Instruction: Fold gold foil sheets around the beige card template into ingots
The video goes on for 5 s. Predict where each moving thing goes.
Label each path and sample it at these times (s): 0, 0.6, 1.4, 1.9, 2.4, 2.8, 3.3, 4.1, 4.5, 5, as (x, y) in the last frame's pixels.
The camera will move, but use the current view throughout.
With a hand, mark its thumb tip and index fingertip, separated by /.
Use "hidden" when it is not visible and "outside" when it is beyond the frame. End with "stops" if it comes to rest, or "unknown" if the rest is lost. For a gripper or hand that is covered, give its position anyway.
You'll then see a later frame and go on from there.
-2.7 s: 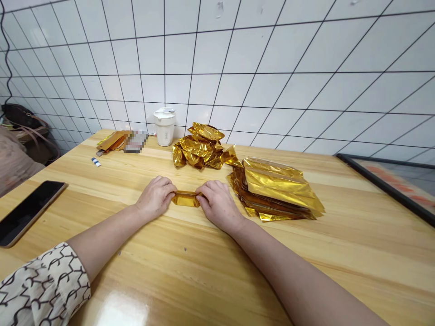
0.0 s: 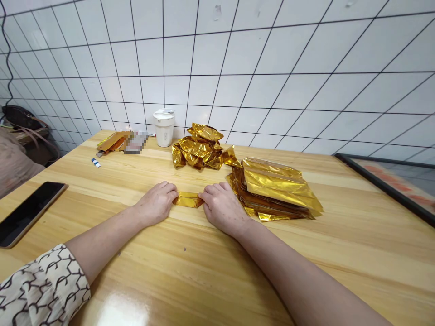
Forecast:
folded gold foil sheet with beige backing: (188, 200) (187, 199) (191, 199) (191, 199) (189, 200) (188, 199) (188, 199) (186, 190) (186, 187) (188, 186)
left hand: (169, 198)/(176, 202) (166, 197)/(170, 201) (180, 210)/(195, 204) (180, 211)/(195, 205) (177, 207)/(181, 203) (175, 202)/(177, 203) (177, 200)/(175, 202) (170, 189)/(176, 188) (169, 187)/(172, 184) (191, 213)/(192, 195)
right hand: (203, 199)/(201, 202) (206, 199)/(204, 202) (202, 199)/(196, 199) (197, 200)/(191, 199) (203, 201)/(197, 202) (197, 206)/(199, 205) (193, 208)/(199, 203) (198, 190)/(197, 195) (199, 188)/(205, 196) (199, 188)/(205, 195)

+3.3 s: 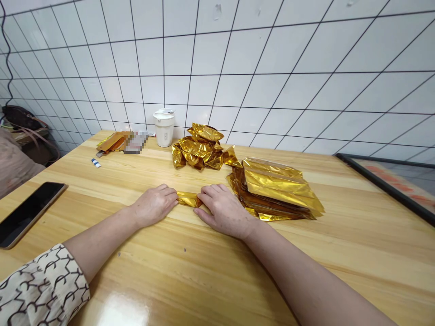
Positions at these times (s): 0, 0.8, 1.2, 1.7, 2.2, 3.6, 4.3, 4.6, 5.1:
folded gold foil sheet with beige backing: (188, 199) (186, 190) (186, 187) (188, 186) (179, 184) (186, 188) (200, 189) (184, 186) (193, 185)
left hand: (177, 200)/(175, 203) (170, 189)/(176, 189) (169, 187)/(172, 184) (191, 214)/(192, 195) (189, 212)/(194, 191) (184, 212)/(181, 186) (188, 215)/(188, 182) (189, 214)/(182, 185) (201, 216)/(193, 185)
right hand: (193, 208)/(199, 203) (198, 190)/(198, 195) (200, 188)/(205, 196) (199, 188)/(205, 195) (179, 206)/(182, 185) (180, 208)/(187, 186) (164, 196)/(173, 177) (179, 202)/(187, 183) (185, 205)/(189, 184)

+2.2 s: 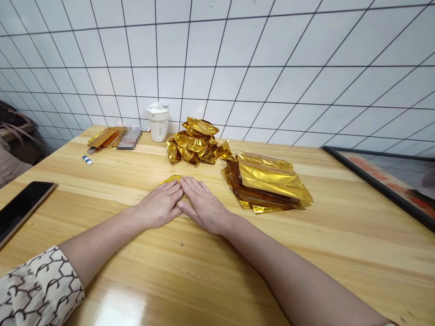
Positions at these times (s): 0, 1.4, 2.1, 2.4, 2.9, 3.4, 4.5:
folded gold foil sheet with beige backing: (175, 179) (181, 183) (196, 183) (180, 181) (188, 180) (186, 182) (185, 182)
left hand: (186, 207)/(190, 186) (181, 207)/(177, 181) (184, 209)/(183, 177) (185, 208)/(178, 180) (197, 210)/(189, 180) (187, 207)/(180, 180) (192, 206)/(185, 180)
right hand: (175, 202)/(178, 180) (177, 204)/(183, 181) (160, 191)/(169, 173) (175, 197)/(183, 178) (181, 200)/(185, 179) (181, 196)/(191, 178) (181, 197)/(185, 179)

